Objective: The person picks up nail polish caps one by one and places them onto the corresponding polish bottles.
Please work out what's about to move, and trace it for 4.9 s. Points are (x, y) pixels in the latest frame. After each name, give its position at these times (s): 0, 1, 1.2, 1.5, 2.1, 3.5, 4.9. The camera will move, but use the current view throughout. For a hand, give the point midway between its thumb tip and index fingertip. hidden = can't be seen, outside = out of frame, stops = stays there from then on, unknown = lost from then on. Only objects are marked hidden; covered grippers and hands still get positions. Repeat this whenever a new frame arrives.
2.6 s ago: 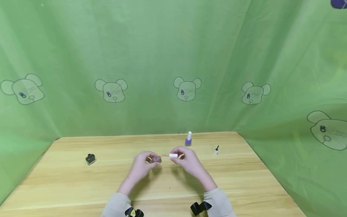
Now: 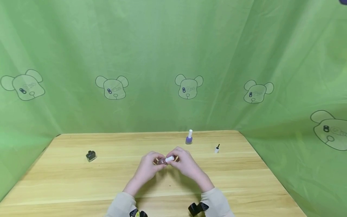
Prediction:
mauve nail polish bottle: (162, 162) (166, 161) (167, 162) (168, 161) (168, 159) stops
white cap with mauve brush: (170, 159) (170, 156) (171, 156) (172, 155) (170, 152) stops
left hand: (175, 161) (178, 161) (178, 162) (179, 161) (178, 157) stops
right hand: (175, 159) (177, 154) (177, 154) (179, 155) (178, 147) stops

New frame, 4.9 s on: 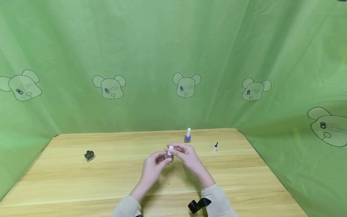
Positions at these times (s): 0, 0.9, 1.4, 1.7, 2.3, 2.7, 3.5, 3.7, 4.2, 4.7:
mauve nail polish bottle: (169, 157) (167, 156) (164, 152) (163, 147) (159, 137) (159, 135) (162, 137) stops
white cap with mauve brush: (170, 150) (170, 150) (167, 146) (164, 141) (160, 131) (160, 130) (163, 133) stops
left hand: (178, 155) (178, 156) (175, 150) (173, 145) (169, 135) (168, 134) (171, 136) stops
right hand: (177, 147) (177, 148) (185, 141) (195, 137) (218, 130) (230, 130) (233, 138) (231, 140) (227, 145) (225, 146)

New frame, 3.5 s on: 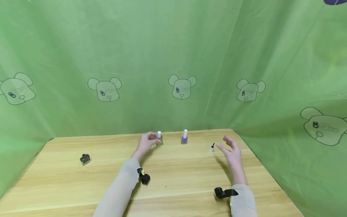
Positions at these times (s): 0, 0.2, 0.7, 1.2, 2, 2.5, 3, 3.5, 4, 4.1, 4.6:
left hand: (168, 138) (168, 138) (168, 139) (167, 139) (161, 137) (152, 137) (139, 140) (126, 141) (109, 143) (105, 144) (92, 150)
right hand: (229, 138) (228, 141) (224, 146) (221, 147) (220, 147) (220, 147) (222, 147) stops

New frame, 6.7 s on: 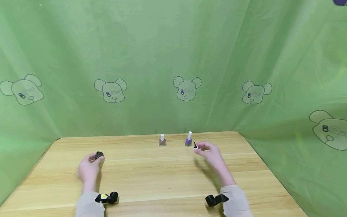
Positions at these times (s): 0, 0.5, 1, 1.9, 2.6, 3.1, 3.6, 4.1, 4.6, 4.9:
black nail polish bottle: (99, 156) (112, 153) (128, 150) (158, 154) (167, 159) (169, 160) (171, 161) (172, 162) stops
white cap with black brush: (196, 148) (192, 150) (188, 152) (186, 153) (185, 153) (183, 155) (183, 156) (181, 157) stops
left hand: (109, 154) (122, 152) (138, 149) (168, 153) (178, 158) (180, 160) (181, 160) (183, 161) stops
right hand: (204, 147) (199, 149) (195, 150) (193, 151) (190, 152) (188, 155) (188, 156) (187, 158) (185, 159) (185, 154)

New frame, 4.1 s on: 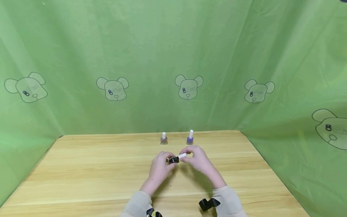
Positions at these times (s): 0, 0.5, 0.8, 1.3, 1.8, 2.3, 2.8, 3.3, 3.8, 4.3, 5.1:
right hand: (188, 156) (187, 158) (186, 153) (185, 150) (188, 150) (187, 144) (187, 150) (189, 151) (186, 147) (188, 150) (187, 145)

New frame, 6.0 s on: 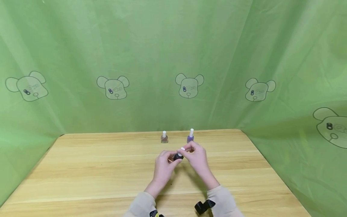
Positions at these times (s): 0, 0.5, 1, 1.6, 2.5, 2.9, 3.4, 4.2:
black nail polish bottle: (178, 157) (176, 155) (175, 155) (177, 156) (163, 148) (151, 143) (142, 144) (136, 143)
white cap with black brush: (182, 151) (179, 149) (178, 149) (180, 150) (165, 142) (152, 138) (142, 139) (135, 138)
left hand: (188, 155) (186, 154) (186, 153) (187, 154) (173, 146) (161, 141) (151, 142) (145, 141)
right hand: (189, 149) (186, 144) (186, 145) (187, 147) (198, 139) (206, 136) (213, 135) (220, 137)

